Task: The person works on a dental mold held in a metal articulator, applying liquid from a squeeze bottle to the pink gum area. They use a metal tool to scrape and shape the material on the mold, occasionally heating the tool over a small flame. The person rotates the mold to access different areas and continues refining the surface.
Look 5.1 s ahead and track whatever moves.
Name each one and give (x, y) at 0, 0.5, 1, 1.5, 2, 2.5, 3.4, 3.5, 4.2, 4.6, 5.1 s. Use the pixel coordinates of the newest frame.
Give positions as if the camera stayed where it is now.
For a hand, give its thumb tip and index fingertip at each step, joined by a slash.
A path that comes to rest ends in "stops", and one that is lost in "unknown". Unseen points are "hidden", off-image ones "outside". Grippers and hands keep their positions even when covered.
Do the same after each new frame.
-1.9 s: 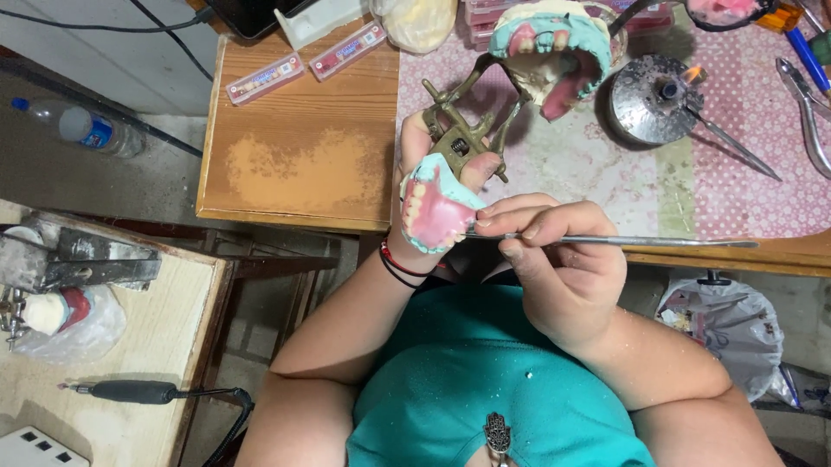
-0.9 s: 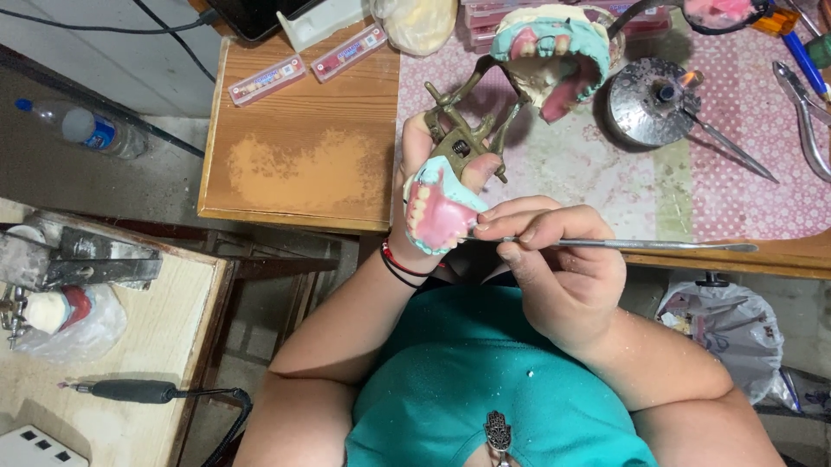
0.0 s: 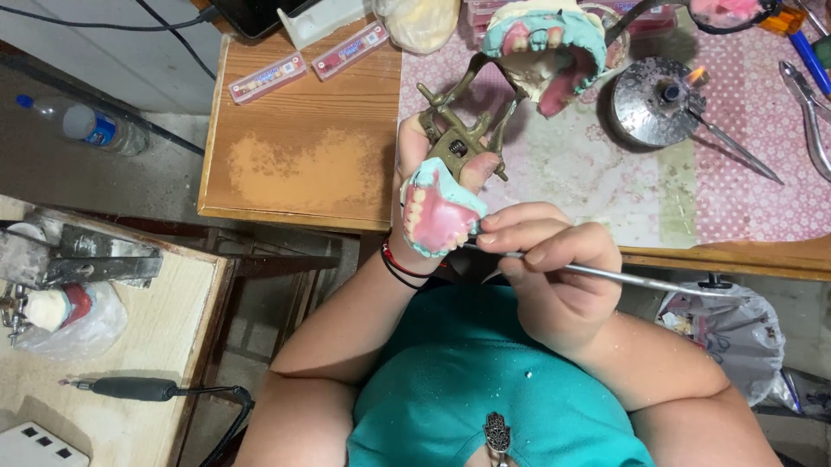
long metal wax knife with flat curved end: (602, 274) (589, 289) (594, 278) (593, 279) (600, 276) (595, 288) (597, 281) (596, 281) (615, 255) (615, 246) (612, 263)
right hand: (509, 260)/(539, 266) (501, 271)/(530, 274) (508, 263)/(536, 266) (504, 265)/(534, 271) (506, 263)/(533, 270) (504, 269)/(531, 272) (506, 263)/(535, 270) (505, 265)/(534, 271) (523, 258)/(552, 255) (524, 249)/(554, 245) (517, 252)/(548, 254)

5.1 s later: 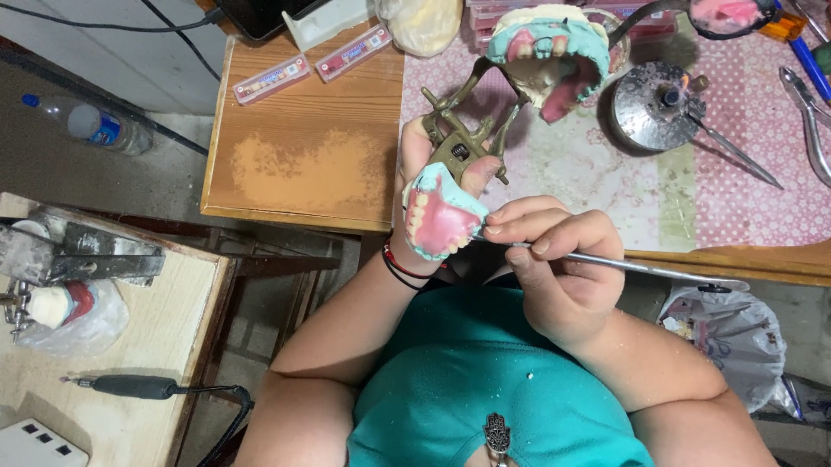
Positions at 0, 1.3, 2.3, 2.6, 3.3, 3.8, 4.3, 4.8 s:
metal articulator with dental molds: (482, 135) (481, 134) (471, 133) (466, 140) (465, 136) (467, 151) (493, 128) (489, 82)
long metal wax knife with flat curved end: (610, 263) (607, 262) outside (819, 153) (793, 144) (782, 140) (764, 137) (764, 137)
translucent squeeze bottle with metal nozzle: hidden hidden hidden hidden hidden outside outside (674, 224)
left hand: (493, 161)/(448, 122) (493, 161)/(442, 120) (490, 159)/(447, 123) (488, 161)/(448, 115) (483, 154)/(444, 113) (492, 178)/(449, 126) (502, 154)/(459, 139) (504, 99)/(450, 104)
right hand: (516, 252)/(547, 254) (512, 257)/(542, 256) (717, 135)/(773, 139) outside outside (827, 153)/(816, 146) outside (613, 259)/(677, 185)

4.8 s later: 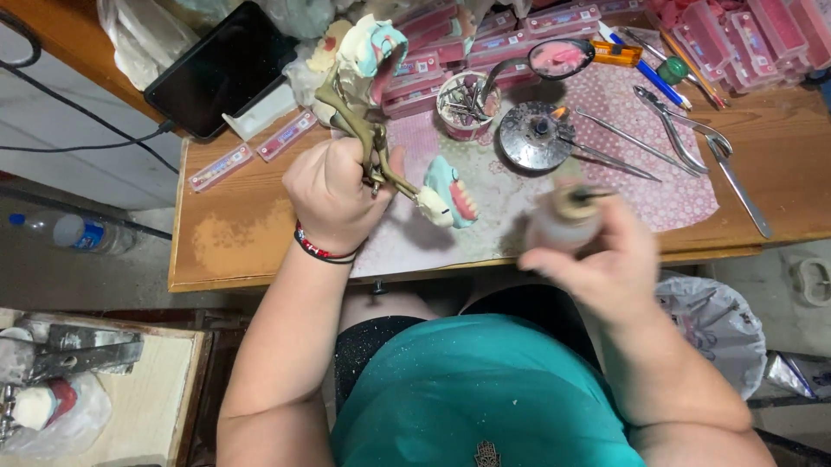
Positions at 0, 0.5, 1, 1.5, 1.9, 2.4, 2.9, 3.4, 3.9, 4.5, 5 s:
metal articulator with dental molds: (387, 140) (370, 142) (368, 140) (365, 138) (366, 138) (363, 136) (362, 135) (362, 137) (361, 138) (379, 153) (384, 182)
translucent squeeze bottle with metal nozzle: (565, 224) (502, 226) (501, 229) (493, 241) (509, 231) (510, 229) (502, 233) (487, 238) (524, 222) (431, 210) (799, 145)
left hand: (401, 150)/(361, 161) (392, 148)/(358, 174) (387, 151)/(353, 180) (387, 151)/(348, 174) (386, 149)/(348, 161) (383, 150)/(344, 155) (380, 151)/(341, 155) (381, 152)/(341, 157) (392, 162)/(341, 154) (400, 174)/(371, 155) (406, 203)/(364, 187)
right hand: (528, 263)/(564, 193) (473, 268)/(505, 196) (470, 268)/(504, 203) (459, 276)/(494, 212) (467, 270)/(515, 201) (470, 264)/(517, 200) (463, 270)/(509, 201) (451, 279)/(493, 205) (480, 260)/(530, 187) (399, 246)/(436, 174) (726, 150)/(804, 127)

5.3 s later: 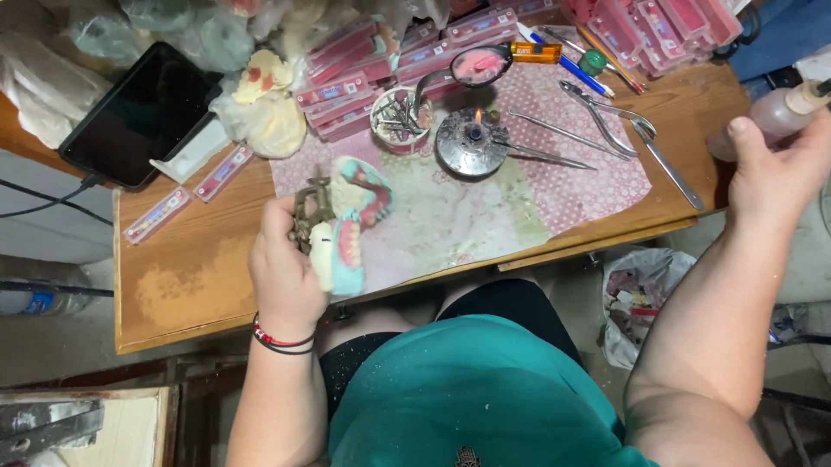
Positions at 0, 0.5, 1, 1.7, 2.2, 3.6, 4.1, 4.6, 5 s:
metal articulator with dental molds: (338, 223) (357, 209) (371, 193) (412, 196) (400, 208) (420, 218) (421, 217) (419, 212) (421, 210)
pointed metal wax carving tool: (545, 156) (545, 156) (549, 148) (555, 136) (547, 138) (545, 136) (550, 132) (549, 80) (538, 78)
translucent squeeze bottle with metal nozzle: (771, 119) (734, 129) stops
left hand: (343, 226)/(311, 212) (360, 199)/(359, 183) (382, 187)/(368, 146) (418, 168)/(417, 150) (409, 187)/(405, 169) (411, 172)/(416, 173) (415, 182)/(419, 177) (406, 178)/(409, 177) (408, 178)/(411, 177)
right hand: (737, 119)/(781, 92) (586, 160)/(592, 163) (594, 165)/(554, 163) (559, 118)/(537, 128) (554, 126)/(532, 127) (559, 121)/(537, 129) (563, 115)/(541, 123) (560, 66)/(539, 70) (547, 68)/(531, 68)

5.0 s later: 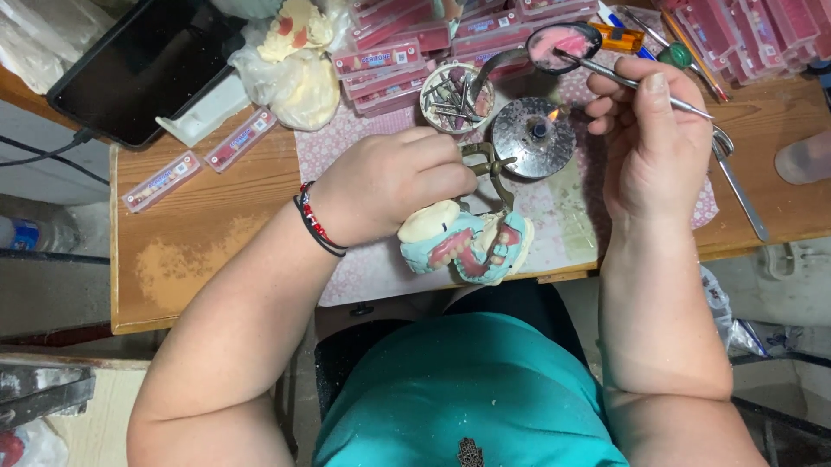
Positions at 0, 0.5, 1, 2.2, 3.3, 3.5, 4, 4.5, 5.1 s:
pointed metal wax carving tool: (631, 84) (628, 82) (628, 85) (626, 86) (640, 97) (630, 125) (627, 127) (619, 153) (550, 230)
right hand: (651, 76)/(623, 70) (652, 74)/(623, 67) (650, 76)/(622, 70) (645, 80)/(620, 74) (649, 87)/(619, 81) (646, 110)/(617, 114) (649, 114)/(622, 118) (651, 132)/(617, 153) (561, 219)/(538, 219)

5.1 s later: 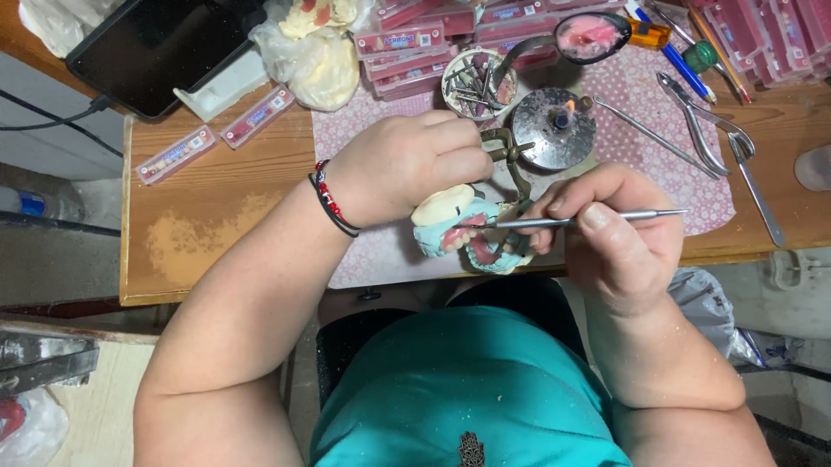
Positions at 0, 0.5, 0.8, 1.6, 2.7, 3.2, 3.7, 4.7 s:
pointed metal wax carving tool: (571, 221) (581, 231) (581, 236) (563, 246) (594, 237) (714, 89) (682, 161) (659, 173)
translucent squeeze bottle with metal nozzle: (814, 169) (814, 169) (814, 169) (814, 169) (814, 169) (814, 169) (814, 169) outside
right hand: (584, 210)/(560, 210) (587, 224)/(567, 221) (593, 233)/(571, 226) (591, 242)/(548, 233) (618, 226)/(577, 221) (722, 78)/(695, 75) (646, 177)/(655, 142) (814, 160)/outside

